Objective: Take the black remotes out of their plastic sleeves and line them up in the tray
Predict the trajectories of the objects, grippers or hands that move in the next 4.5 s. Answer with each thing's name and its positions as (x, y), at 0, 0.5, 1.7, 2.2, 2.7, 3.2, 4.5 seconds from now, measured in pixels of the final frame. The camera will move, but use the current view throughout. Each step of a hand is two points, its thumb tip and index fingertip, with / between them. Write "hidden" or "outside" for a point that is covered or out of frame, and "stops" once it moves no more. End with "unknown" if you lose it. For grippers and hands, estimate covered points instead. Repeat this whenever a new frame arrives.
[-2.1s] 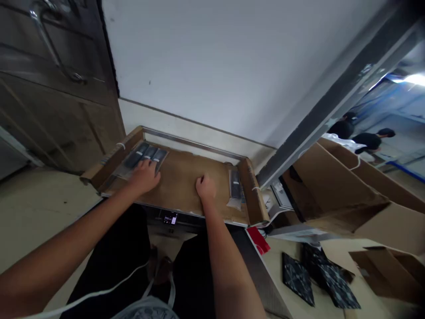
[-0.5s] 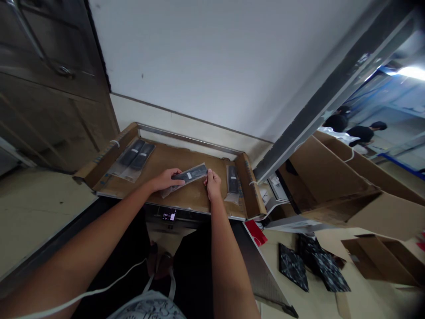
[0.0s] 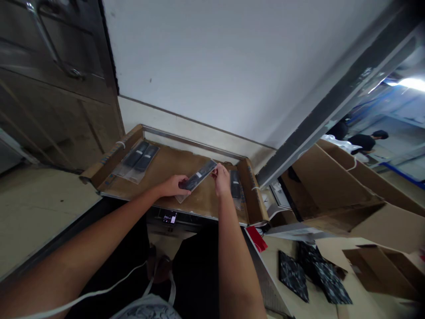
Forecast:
black remote: (199, 175) (183, 169) (190, 169) (189, 167) stops
clear plastic sleeve: (196, 179) (184, 162) (221, 184) (212, 192) (210, 198) (209, 199) (211, 192)
left hand: (191, 194)/(191, 185) (190, 190)/(187, 187) (190, 184)/(184, 181) (189, 182)/(182, 180) stops
right hand: (217, 163)/(215, 171) (195, 141)/(194, 150) (226, 174)/(226, 177) (213, 170)/(219, 163) (203, 178)/(211, 171) (203, 176)/(209, 170) (204, 173)/(213, 166)

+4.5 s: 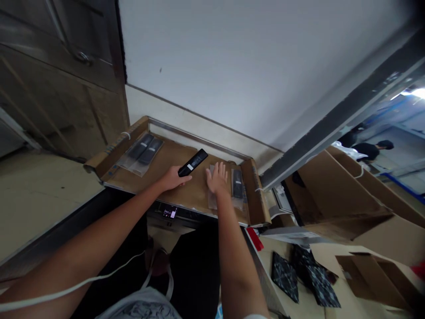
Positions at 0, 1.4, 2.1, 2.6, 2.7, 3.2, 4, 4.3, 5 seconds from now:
clear plastic sleeve: (213, 191) (221, 193) (221, 189) (226, 179) stops
right hand: (208, 172)/(217, 165) (212, 174)/(218, 167) (213, 168)/(220, 163) (205, 187)/(215, 181) (206, 186)/(216, 180) (211, 184)/(218, 179) stops

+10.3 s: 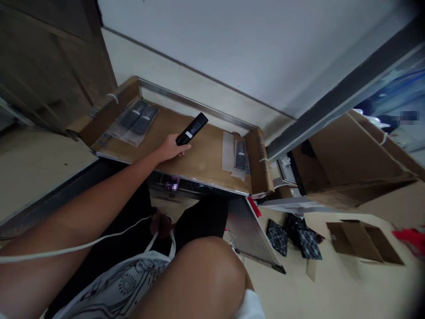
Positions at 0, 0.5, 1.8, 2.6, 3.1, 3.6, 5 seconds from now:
black remote: (191, 129) (188, 122) (190, 131) (195, 131) (201, 132) (213, 140) (238, 147)
black remote: (240, 155) (240, 155) (222, 144) (223, 143) (228, 140) (229, 141) (216, 142)
clear plastic sleeve: (240, 161) (240, 161) (217, 152) (220, 149) (225, 146) (226, 147) (218, 148)
left hand: (189, 147)/(183, 146) (189, 145)/(184, 144) (192, 144)/(192, 136) (191, 143)/(191, 137) (196, 147)/(197, 137) (206, 152)/(206, 147) (200, 152)/(206, 152)

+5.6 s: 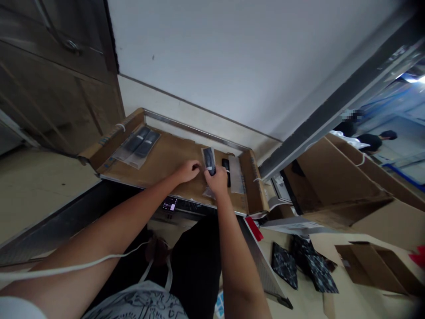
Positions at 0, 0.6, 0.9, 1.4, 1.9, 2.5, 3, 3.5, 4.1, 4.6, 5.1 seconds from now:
black remote: (210, 162) (201, 165) (207, 164) (214, 167) (215, 166) (210, 166) (209, 166) (213, 160) (220, 167) (218, 169) (218, 170)
clear plastic sleeve: (210, 168) (202, 172) (206, 170) (213, 169) (214, 167) (213, 156) (212, 150) (187, 143) (186, 165) (187, 166) (184, 169)
left hand: (198, 169)/(202, 168) (197, 155)/(195, 162) (204, 146)/(199, 156) (224, 147)/(216, 156) (223, 148)/(215, 156) (230, 141)/(217, 140) (233, 128)/(216, 131) (170, 115)/(167, 127) (171, 150)/(169, 158) (172, 150)/(170, 158) (176, 153)/(173, 160)
right hand: (207, 170)/(209, 172) (196, 175)/(200, 176) (200, 174)/(202, 173) (203, 175)/(206, 170) (204, 174)/(208, 169) (203, 176)/(205, 171) (202, 176)/(206, 169) (208, 171)/(215, 159) (216, 172)/(217, 166) (216, 175)/(217, 173) (183, 155)/(183, 149)

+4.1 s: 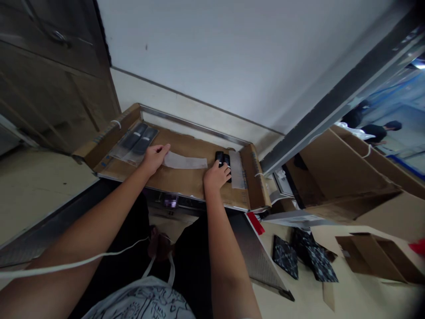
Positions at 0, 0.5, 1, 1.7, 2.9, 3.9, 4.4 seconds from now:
clear plastic sleeve: (185, 161) (186, 163) (183, 165) (194, 174) (192, 180) (222, 161) (239, 168)
left hand: (169, 146)/(168, 155) (170, 146)/(168, 155) (175, 149)/(172, 156) (177, 154)/(176, 154) (182, 164)/(179, 161) (173, 148)/(172, 151) (174, 148)/(173, 152)
right hand: (216, 167)/(217, 161) (216, 171)/(218, 169) (181, 151)/(182, 145) (172, 168)/(179, 156) (208, 200)/(194, 206) (234, 177)/(226, 176) (241, 181)/(237, 177)

